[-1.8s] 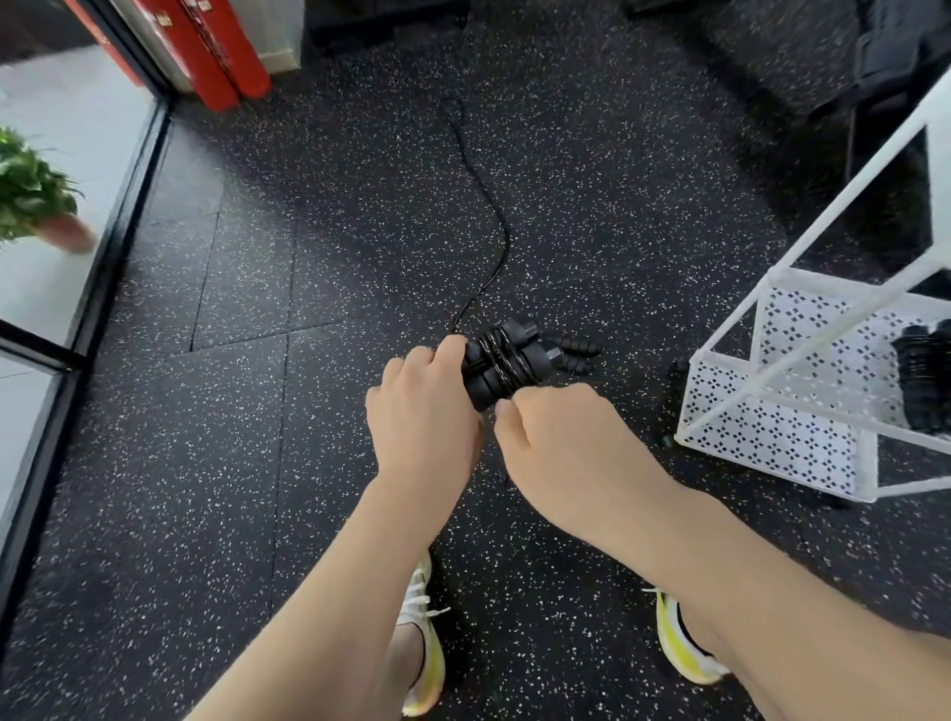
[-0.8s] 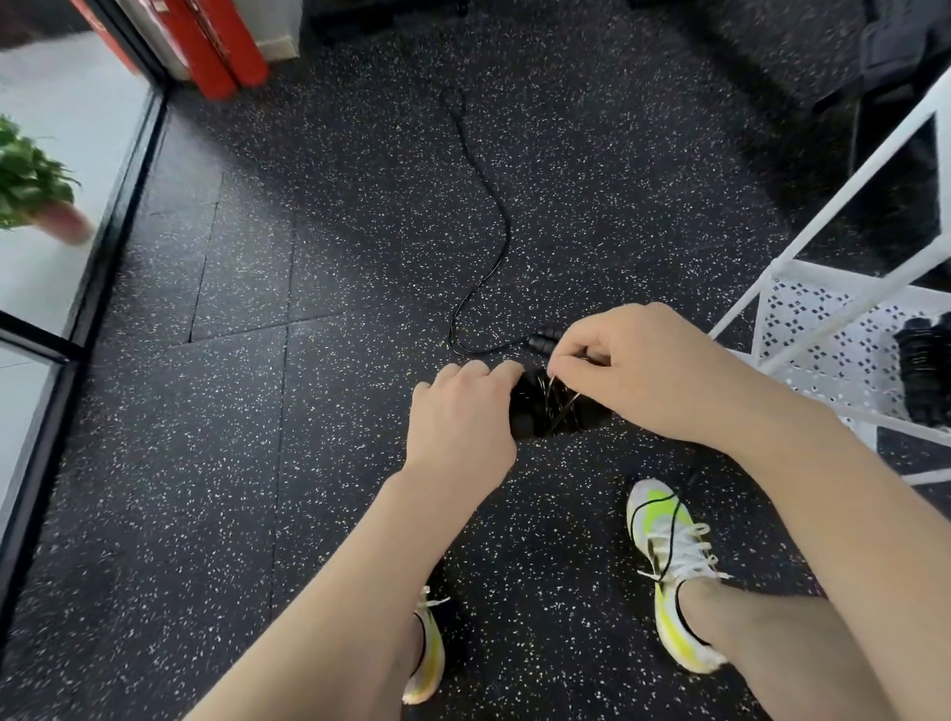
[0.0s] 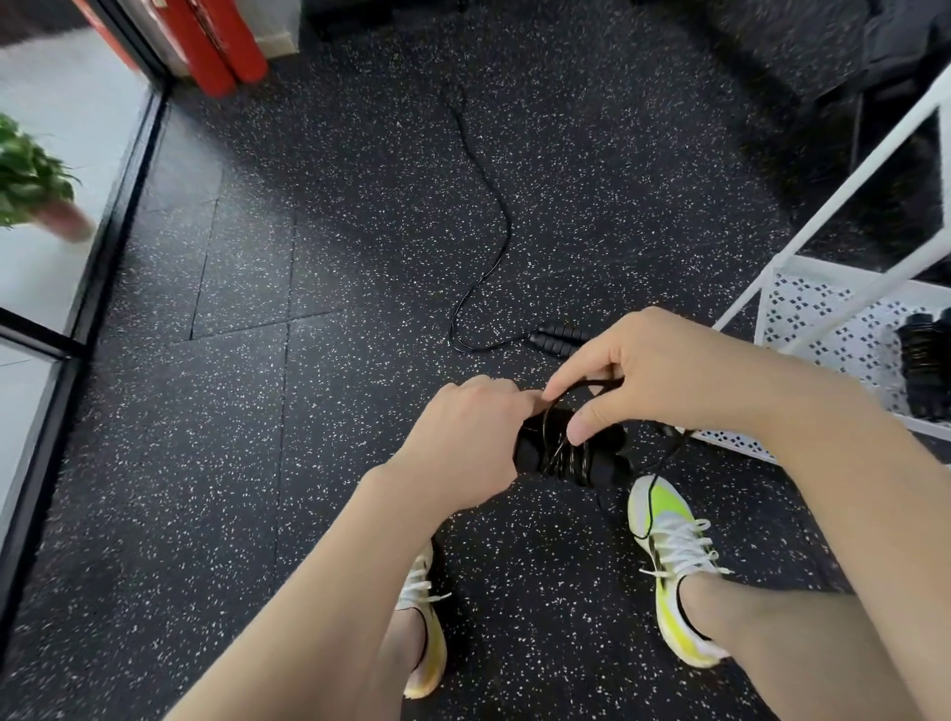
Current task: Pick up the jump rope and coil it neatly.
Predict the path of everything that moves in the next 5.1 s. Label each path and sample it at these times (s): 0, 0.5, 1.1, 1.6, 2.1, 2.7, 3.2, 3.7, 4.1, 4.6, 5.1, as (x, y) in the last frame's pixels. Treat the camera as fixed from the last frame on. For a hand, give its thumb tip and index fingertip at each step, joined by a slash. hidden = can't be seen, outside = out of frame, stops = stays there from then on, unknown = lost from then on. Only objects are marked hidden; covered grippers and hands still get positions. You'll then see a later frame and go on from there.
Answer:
black jump rope with foam handles: (562, 446) (565, 454) (565, 357) (493, 307) (503, 332) (500, 337) (546, 401) (558, 420) (569, 393) (524, 308) (497, 306)
left hand: (527, 432)/(544, 406) (533, 445)/(550, 431) (545, 406)/(551, 350) (488, 358)/(473, 331) (485, 372)/(453, 342) (472, 391)/(465, 321) (482, 421)/(527, 361) (490, 431)/(551, 367) (513, 423)/(550, 341) (509, 382)/(492, 287) (490, 373)/(478, 305)
right hand: (556, 436)/(532, 401) (542, 415)/(552, 411) (593, 350)/(583, 356) (518, 374)/(519, 414) (518, 411)/(528, 423) (517, 390)/(509, 391) (552, 362)/(556, 356) (562, 361)/(555, 362) (562, 337)/(556, 353) (533, 357)/(533, 378) (522, 366)/(530, 406)

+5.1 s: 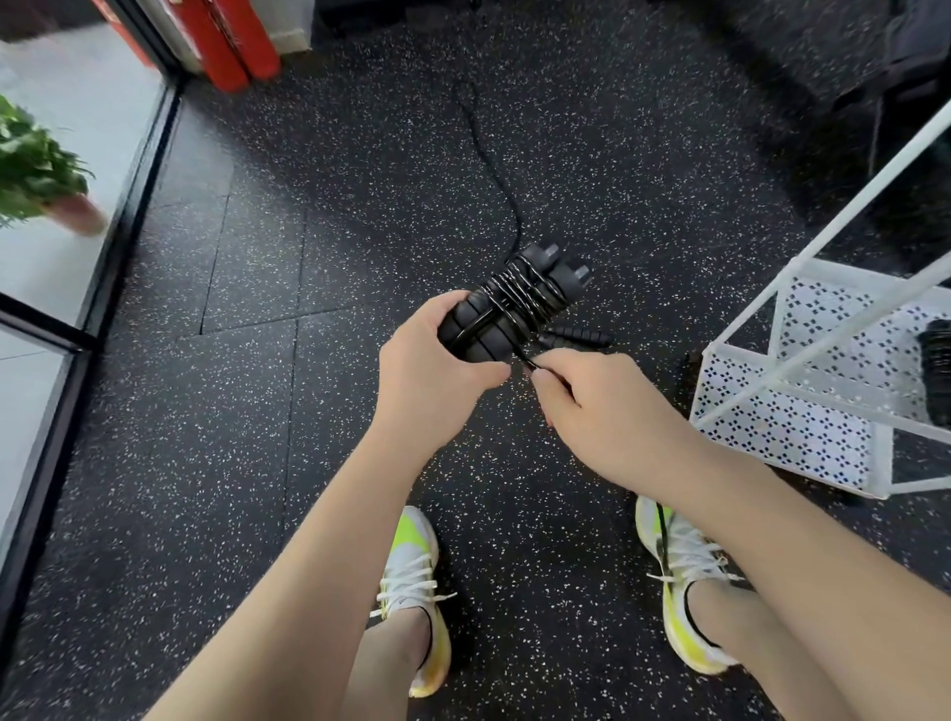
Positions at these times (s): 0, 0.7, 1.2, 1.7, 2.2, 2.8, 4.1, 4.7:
black jump rope with foam handles: (513, 305) (578, 400) (607, 402) (610, 406) (587, 301) (534, 298) (601, 415) (624, 353)
left hand: (504, 373)/(493, 304) (518, 420)/(558, 359) (549, 431)/(582, 351) (549, 435)/(584, 351) (577, 386)/(529, 286) (501, 359)/(504, 281) (546, 454)/(566, 368) (556, 426)/(558, 330)
right hand: (538, 366)/(546, 407) (563, 369)/(570, 354) (602, 342)/(593, 339) (609, 339)/(598, 343) (572, 362)/(577, 373) (523, 357)/(534, 393) (583, 356)/(581, 351) (647, 344)/(636, 333)

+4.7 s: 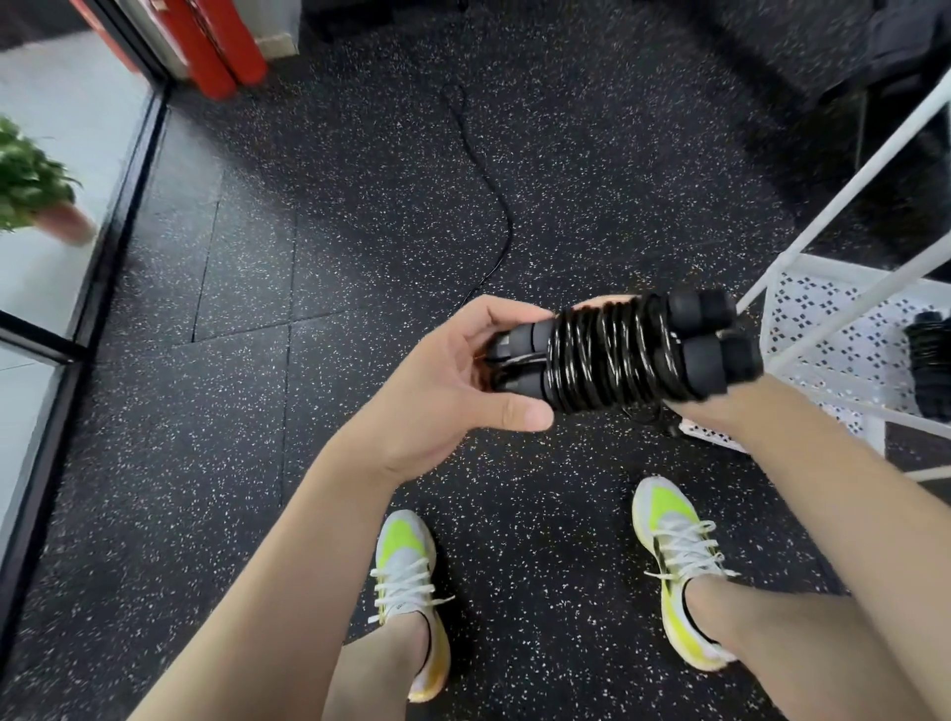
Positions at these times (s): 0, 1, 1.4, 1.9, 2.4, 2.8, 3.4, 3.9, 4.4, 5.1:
black jump rope with foam handles: (612, 354) (536, 299) (504, 278) (530, 282) (540, 305) (554, 306) (543, 315) (545, 310) (549, 296) (542, 302)
left hand: (544, 429)/(545, 333) (523, 347)/(484, 316) (501, 321)/(472, 274) (525, 343)/(491, 301) (524, 349)/(508, 316) (533, 350)/(523, 312) (524, 353)/(512, 317) (514, 344)/(508, 307) (525, 338)/(514, 295) (535, 337)/(512, 305)
right hand: (636, 343)/(624, 333) (510, 357)/(527, 375) (526, 384)/(502, 356) (549, 333)/(551, 322) (541, 353)/(536, 326) (542, 366)/(560, 346) (542, 366)/(541, 346) (542, 346)/(548, 337) (561, 321)/(572, 323) (548, 336)/(568, 333)

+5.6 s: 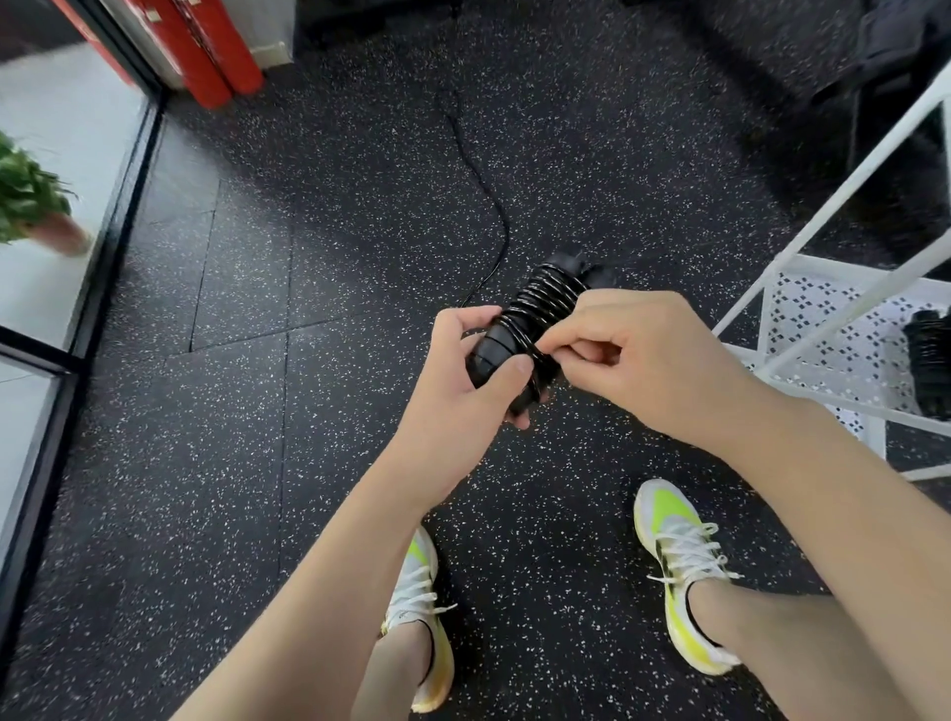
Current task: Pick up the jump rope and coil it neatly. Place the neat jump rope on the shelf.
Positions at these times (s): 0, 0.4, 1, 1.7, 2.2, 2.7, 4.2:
black jump rope with foam handles: (532, 327) (544, 329) (543, 308) (524, 301) (537, 314) (540, 310) (918, 365)
left hand: (517, 362)/(503, 325) (536, 370)/(514, 328) (517, 350)/(503, 311) (504, 341)/(493, 310) (534, 351)/(541, 331) (556, 347)/(532, 326) outside/(913, 382)
right hand: (561, 356)/(546, 354) (552, 342)/(549, 344) (573, 320)/(579, 328) (564, 308)/(552, 289) (577, 308)/(570, 307) (580, 312)/(586, 300) outside

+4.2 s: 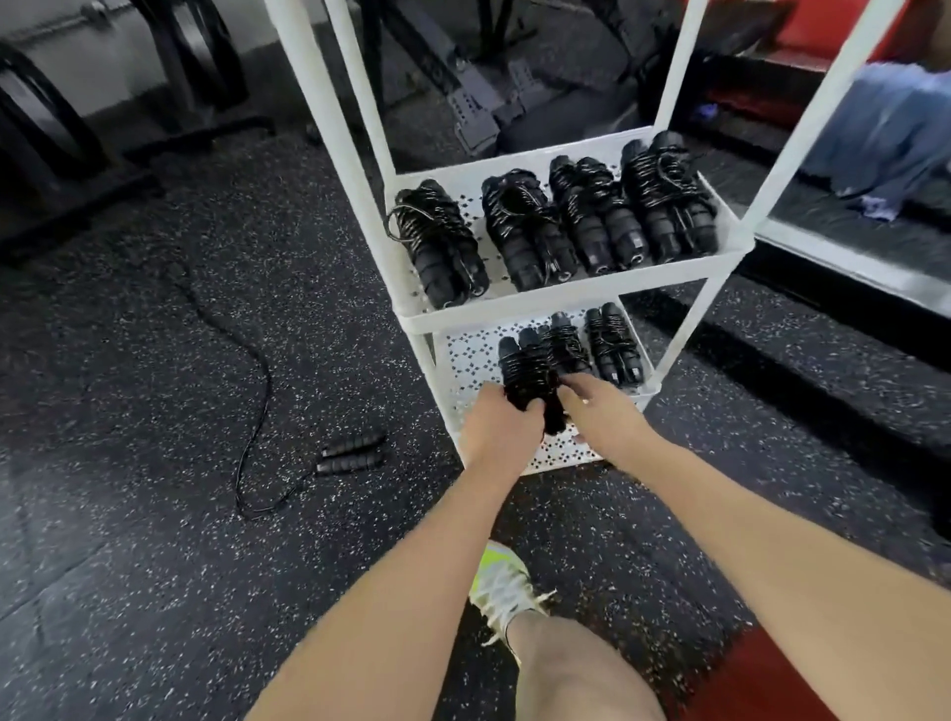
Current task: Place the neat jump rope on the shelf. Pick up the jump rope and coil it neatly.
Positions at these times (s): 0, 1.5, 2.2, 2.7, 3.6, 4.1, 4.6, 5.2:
black jump rope with foam handles: (351, 453) (351, 453) (351, 453) (336, 461) (346, 477) (273, 496) (75, 551) (11, 627)
left hand: (539, 397)/(515, 400) (399, 501)/(415, 486) (260, 529)/(264, 498) (292, 512)/(294, 489) (302, 538)/(304, 516) (268, 505)/(279, 523) (94, 592)/(105, 546) outside/(34, 598)
right hand: (561, 387)/(556, 377) (435, 508)/(445, 512) (318, 518)/(326, 512) (347, 479)/(346, 451) (350, 503)/(368, 464) (277, 517)/(300, 494) (49, 647)/(87, 576) outside

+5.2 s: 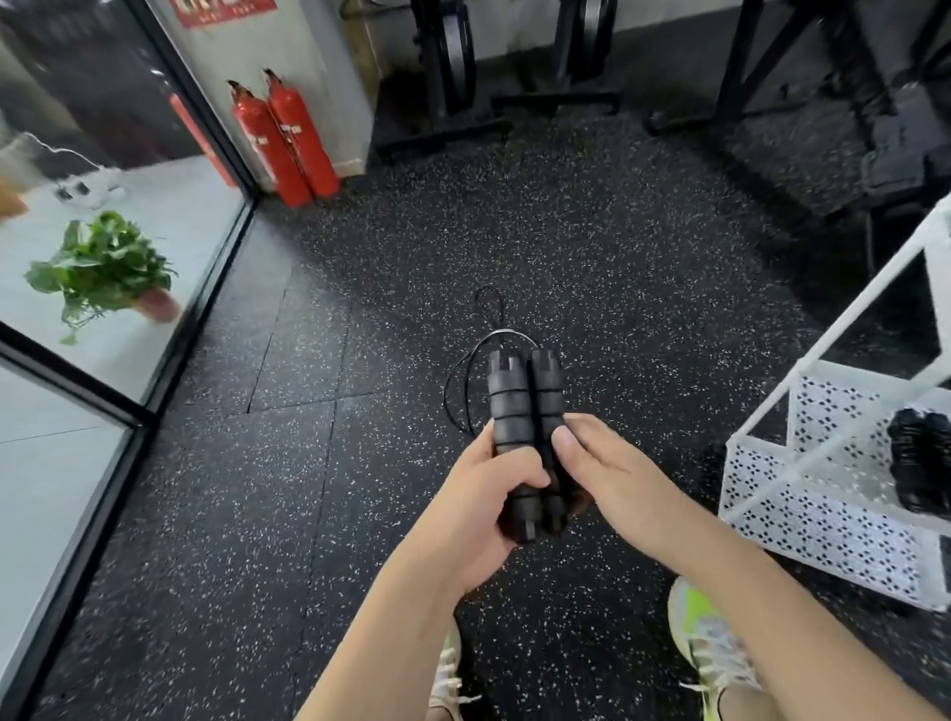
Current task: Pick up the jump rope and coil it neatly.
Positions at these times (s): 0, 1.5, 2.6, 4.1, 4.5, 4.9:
black jump rope with foam handles: (529, 439) (503, 426) (475, 402) (547, 435) (527, 418) (501, 424)
left hand: (550, 484)/(566, 429) (547, 418)/(535, 423) (521, 382)/(503, 369) (526, 467)/(521, 428) (510, 449)/(501, 420) (473, 449)/(465, 431)
right hand: (551, 423)/(522, 440) (572, 381)/(550, 366) (552, 405)/(514, 446) (592, 410)/(572, 390) (576, 404)/(568, 435) (554, 465)/(560, 478)

